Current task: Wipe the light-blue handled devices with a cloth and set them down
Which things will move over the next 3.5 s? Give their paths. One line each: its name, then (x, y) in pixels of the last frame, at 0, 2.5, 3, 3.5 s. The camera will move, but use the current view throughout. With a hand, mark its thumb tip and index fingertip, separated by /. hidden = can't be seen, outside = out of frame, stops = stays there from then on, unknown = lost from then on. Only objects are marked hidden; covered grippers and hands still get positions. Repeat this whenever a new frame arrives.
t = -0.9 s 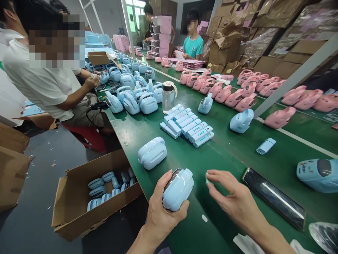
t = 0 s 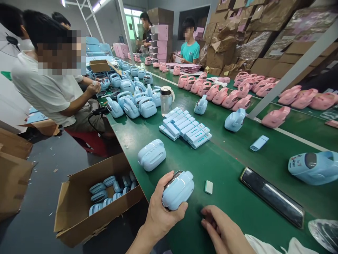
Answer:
light-blue handled device: (178, 190) (218, 246) (225, 243) (223, 233)
small green and white eraser block: (209, 187) (260, 183) outside outside
left hand: (182, 201)/(173, 175) (179, 238)/(166, 211) (219, 251)/(221, 217) (220, 247)/(221, 217)
right hand: (204, 215)/(202, 217) (255, 190)/(257, 181) outside outside

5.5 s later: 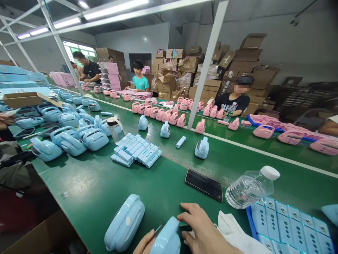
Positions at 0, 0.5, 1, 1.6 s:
small green and white eraser block: (183, 224) (183, 231) (184, 239) hidden
light-blue handled device with dark panel: (202, 148) (197, 143) (163, 177) (166, 177)
right hand: (187, 223)/(179, 219) (197, 143)/(201, 142) (168, 172)/(171, 172) (186, 227)/(182, 233)

